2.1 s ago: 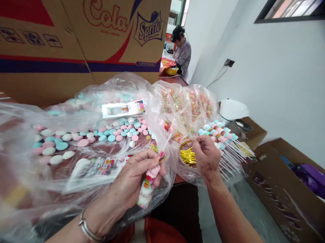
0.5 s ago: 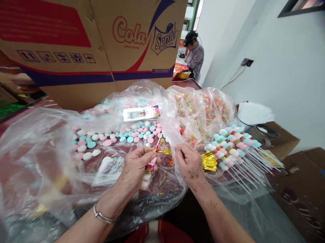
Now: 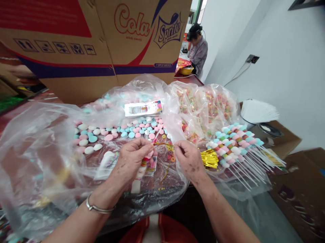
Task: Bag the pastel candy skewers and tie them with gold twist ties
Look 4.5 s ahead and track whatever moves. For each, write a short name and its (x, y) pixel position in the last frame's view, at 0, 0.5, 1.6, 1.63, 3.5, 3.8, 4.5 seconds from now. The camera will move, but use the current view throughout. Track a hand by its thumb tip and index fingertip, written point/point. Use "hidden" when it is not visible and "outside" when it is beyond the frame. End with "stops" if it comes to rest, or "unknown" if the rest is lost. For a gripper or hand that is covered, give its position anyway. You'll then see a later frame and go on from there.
bagged pastel candy skewer: (144, 165) (150, 167) (162, 140) (162, 139) hidden hidden hidden
gold twist tie: (162, 144) (161, 148) (171, 159) (168, 158) hidden hidden hidden
printed clear candy bag: hidden hidden hidden hidden (142, 153) (146, 152) (149, 147)
left hand: (157, 146)/(151, 151) (162, 150)/(158, 153) (167, 155)/(168, 153) (165, 152)/(166, 151) (143, 156)/(138, 163) unknown
right hand: (176, 147)/(172, 150) (166, 151)/(161, 156) (172, 134)/(169, 141) (171, 133)/(168, 140) (151, 151)/(148, 154) (159, 147)/(161, 159) (254, 149)/(250, 153)

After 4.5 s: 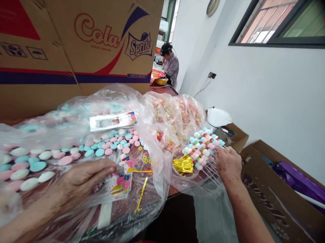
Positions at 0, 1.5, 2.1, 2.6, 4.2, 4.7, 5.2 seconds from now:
pastel candy skewer: (207, 150) (141, 170) (135, 177) (133, 176) hidden (122, 177) (119, 178)
printed clear candy bag: (121, 167) (111, 180) (113, 184) (113, 186) hidden (102, 170) (108, 169)
left hand: (115, 170)/(113, 168) (105, 180)/(106, 189) (112, 179)/(106, 191) (116, 193)/(120, 189) (143, 181)/(157, 169) (90, 146)/(93, 149) (105, 144)/(103, 151)
right hand: (220, 152)/(218, 155) (170, 163)/(164, 165) (162, 168)/(156, 170) (160, 168)/(156, 171) (150, 177)/(147, 187) (144, 187)/(139, 195) (138, 191)/(135, 202)

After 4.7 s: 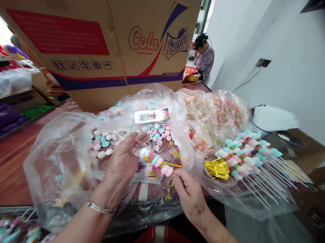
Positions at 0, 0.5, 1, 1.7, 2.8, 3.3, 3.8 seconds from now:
pastel candy skewer: (156, 162) (155, 162) (156, 160) (153, 159) (152, 161) (152, 161) (149, 160)
left hand: (137, 132)/(138, 135) (145, 133)/(144, 137) (150, 134)/(148, 139) (144, 138)/(145, 139) (140, 139)/(141, 141) (141, 138)/(141, 143) (143, 136)/(146, 138)
right hand: (175, 175)/(170, 182) (170, 178)/(167, 187) (172, 176)/(167, 181) (169, 174)/(164, 176) (170, 173)/(164, 174) (170, 172)/(166, 182) (160, 171)/(160, 182)

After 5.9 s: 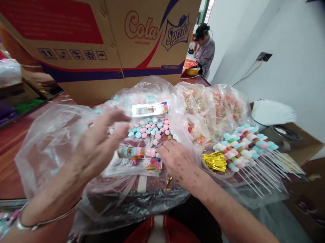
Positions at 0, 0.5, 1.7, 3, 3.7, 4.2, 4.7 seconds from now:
pastel candy skewer: (136, 153) hidden (147, 175) hidden (148, 140) hidden hidden
printed clear candy bag: (136, 153) hidden (147, 175) hidden (148, 140) hidden hidden
gold twist tie: (169, 183) (169, 183) (160, 150) hidden (147, 167) hidden hidden
left hand: (132, 125)/(132, 121) (159, 158)/(154, 157) (162, 155)/(161, 162) (157, 154)/(165, 152) (131, 135)/(144, 149) unknown
right hand: (163, 153)/(160, 155) (167, 157)/(169, 164) (164, 152)/(159, 155) (164, 152)/(162, 154) (154, 150)/(150, 155) (152, 159)/(151, 158) (156, 153)/(152, 155)

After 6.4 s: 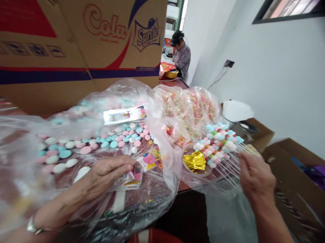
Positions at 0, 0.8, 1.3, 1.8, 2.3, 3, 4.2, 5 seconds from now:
pastel candy skewer: (226, 144) (161, 174) (157, 171) (150, 178) (146, 189) (142, 182) (119, 177) (116, 172)
printed clear candy bag: (136, 164) (124, 178) (125, 176) (128, 181) (131, 193) (105, 159) (101, 155) (116, 169)
left hand: (132, 168)/(132, 171) (122, 175)/(118, 188) (120, 177)/(120, 185) (124, 184)/(121, 193) (136, 208)/(143, 192) (144, 182)/(162, 171) (105, 139)/(106, 145) (102, 149)/(110, 153)
right hand: (238, 158)/(233, 154) (194, 168)/(186, 166) (192, 166)/(185, 167) (181, 171)/(175, 174) (173, 179)/(173, 187) (158, 190)/(158, 204) (138, 195)/(138, 210) (137, 181)/(136, 193)

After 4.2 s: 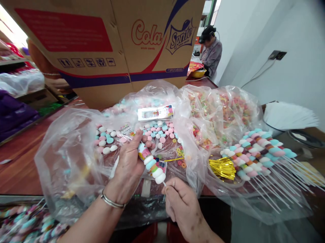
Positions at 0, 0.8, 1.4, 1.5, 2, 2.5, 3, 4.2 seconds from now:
pastel candy skewer: (151, 164) (149, 159) (143, 151) (143, 151) (137, 152) (129, 193) (133, 192) (145, 183)
printed clear candy bag: (137, 144) (147, 158) (143, 151) (143, 151) (137, 152) (129, 193) (133, 192) (145, 183)
left hand: (142, 130)/(143, 135) (140, 138)/(145, 142) (154, 142)/(148, 150) (157, 143)/(150, 151) (159, 152)/(153, 152) (147, 164)/(144, 161) (153, 182)/(151, 191) (159, 163)/(158, 168)
right hand: (166, 185)/(165, 197) (165, 172)/(164, 182) (166, 176)/(162, 186) (165, 173)/(163, 185) (159, 167)/(153, 162) (157, 179)/(160, 182) (157, 183)/(148, 170) (171, 155)/(170, 160)

